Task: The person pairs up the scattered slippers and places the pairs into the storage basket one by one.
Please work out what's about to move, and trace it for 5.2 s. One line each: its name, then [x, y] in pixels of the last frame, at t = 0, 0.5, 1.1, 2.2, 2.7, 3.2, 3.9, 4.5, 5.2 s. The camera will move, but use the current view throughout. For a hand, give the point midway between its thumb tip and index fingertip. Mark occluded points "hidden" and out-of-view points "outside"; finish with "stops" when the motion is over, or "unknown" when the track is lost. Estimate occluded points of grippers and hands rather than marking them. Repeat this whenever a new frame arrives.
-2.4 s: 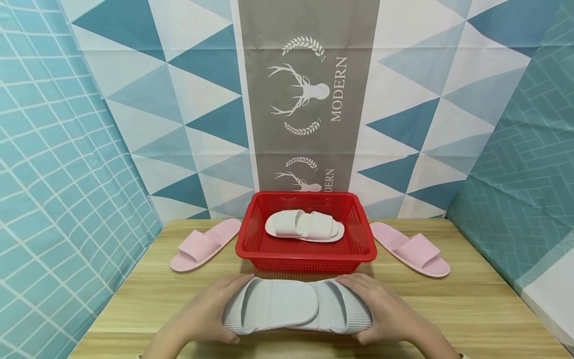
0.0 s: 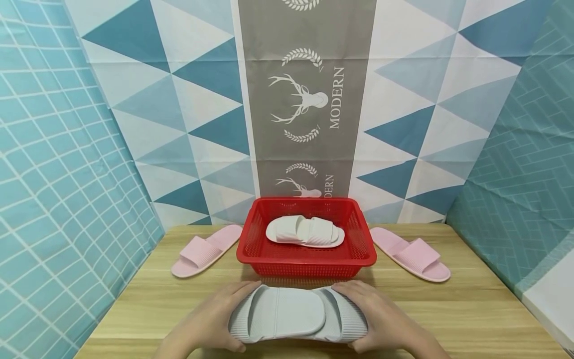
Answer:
gray slipper: [270, 313] [270, 314] [272, 316] [276, 315] [277, 316] [278, 317] [279, 319] stops
gray slipper: [333, 314] [331, 315] [331, 316] [329, 317] [328, 318] [327, 318] [326, 319] [325, 320] [321, 320]
left hand: [249, 318] [249, 319] [251, 320] [256, 319] [255, 321] [257, 321] [259, 322] [260, 324] [265, 326]

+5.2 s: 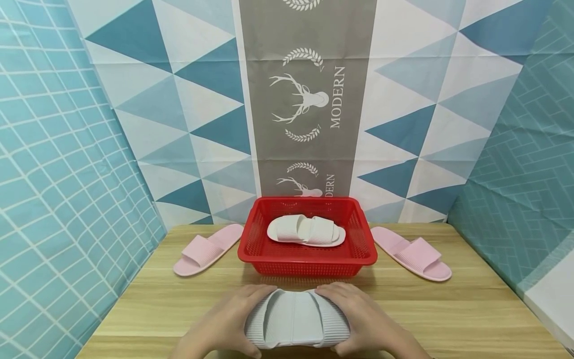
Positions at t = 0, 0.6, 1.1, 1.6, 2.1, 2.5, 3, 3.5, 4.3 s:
gray slipper: [283, 318] [285, 317] [286, 315] [286, 314] [289, 313] stops
gray slipper: [322, 318] [321, 317] [319, 315] [315, 313] [310, 311] [312, 309] [318, 307] stops
left hand: [267, 324] [270, 322] [272, 320] [273, 320] [280, 318] [281, 315] [260, 301] [250, 294] [253, 303]
right hand: [315, 323] [316, 322] [314, 320] [309, 319] [302, 317] [305, 316] [314, 313] stops

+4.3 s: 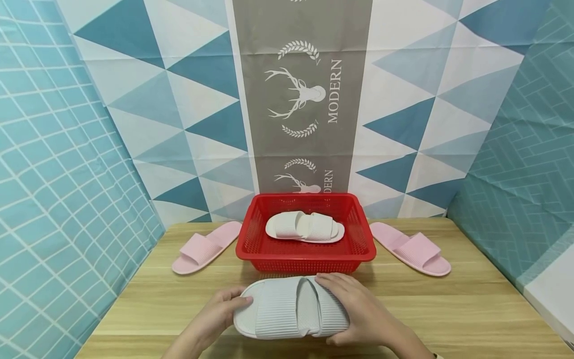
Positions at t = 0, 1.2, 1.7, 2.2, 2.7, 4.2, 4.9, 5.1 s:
gray slipper: [287, 307] [277, 298] [275, 299] [277, 287] [288, 276] [294, 274] [303, 255] [304, 244]
gray slipper: [320, 305] [312, 294] [310, 295] [311, 285] [321, 278] [327, 275] [336, 256] [337, 246]
left hand: [251, 302] [237, 297] [236, 294] [226, 281] [222, 263] [240, 232] stops
right hand: [316, 313] [341, 285] [335, 291] [338, 284] [350, 278] [357, 273] [368, 256] [369, 247]

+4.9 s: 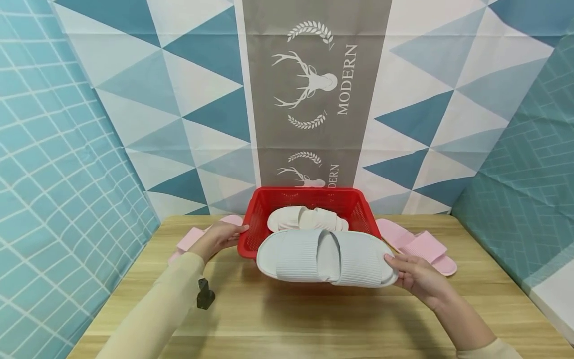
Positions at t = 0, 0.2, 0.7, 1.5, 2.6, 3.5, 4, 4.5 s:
gray slipper: [312, 256] [314, 245] [318, 228] [325, 231] [314, 223] [304, 223] [296, 227] [290, 231]
gray slipper: [347, 258] [349, 248] [352, 234] [359, 235] [345, 220] [333, 216] [322, 217] [315, 222]
right hand: [382, 259] [383, 250] [385, 238] [394, 237] [373, 215] [358, 207] [343, 206] [334, 209]

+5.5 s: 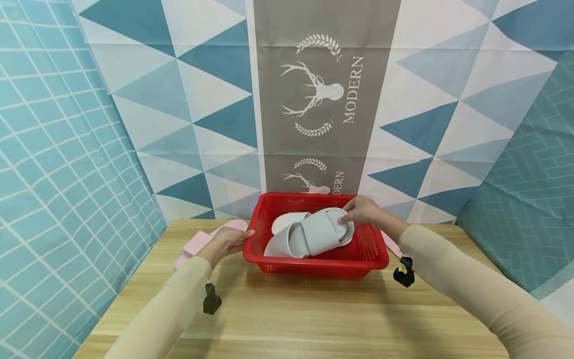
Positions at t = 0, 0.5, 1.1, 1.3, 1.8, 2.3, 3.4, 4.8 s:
gray slipper: [317, 232] [319, 234] [324, 238] [325, 240] [326, 242] stops
left hand: [246, 235] [246, 235] [246, 235] [246, 235] [246, 235] [246, 235] [238, 239] [202, 246]
right hand: [337, 219] [339, 221] [344, 229] [345, 233] [347, 238] [350, 240] [349, 248] [417, 244]

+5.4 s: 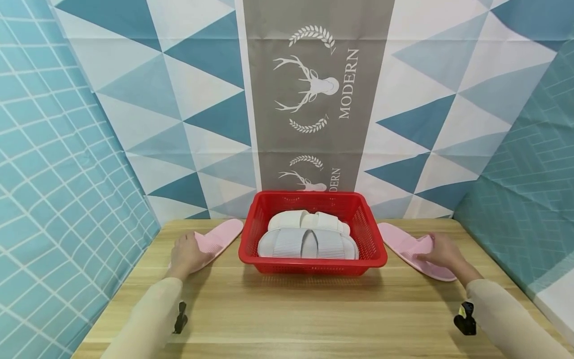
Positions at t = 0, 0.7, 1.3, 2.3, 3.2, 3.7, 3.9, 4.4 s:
pink slipper: [206, 245] [207, 244] [208, 244] [203, 253] [197, 268] [197, 270] [197, 270] [191, 273]
pink slipper: [416, 251] [414, 250] [414, 251] [421, 258] [434, 267] [435, 264] [432, 261] [424, 263]
left hand: [196, 247] [198, 252] [198, 251] [195, 259] [185, 272] [186, 273] [186, 273] [181, 275]
right hand: [421, 249] [415, 254] [414, 255] [421, 262] [435, 269] [437, 266] [435, 264] [428, 267]

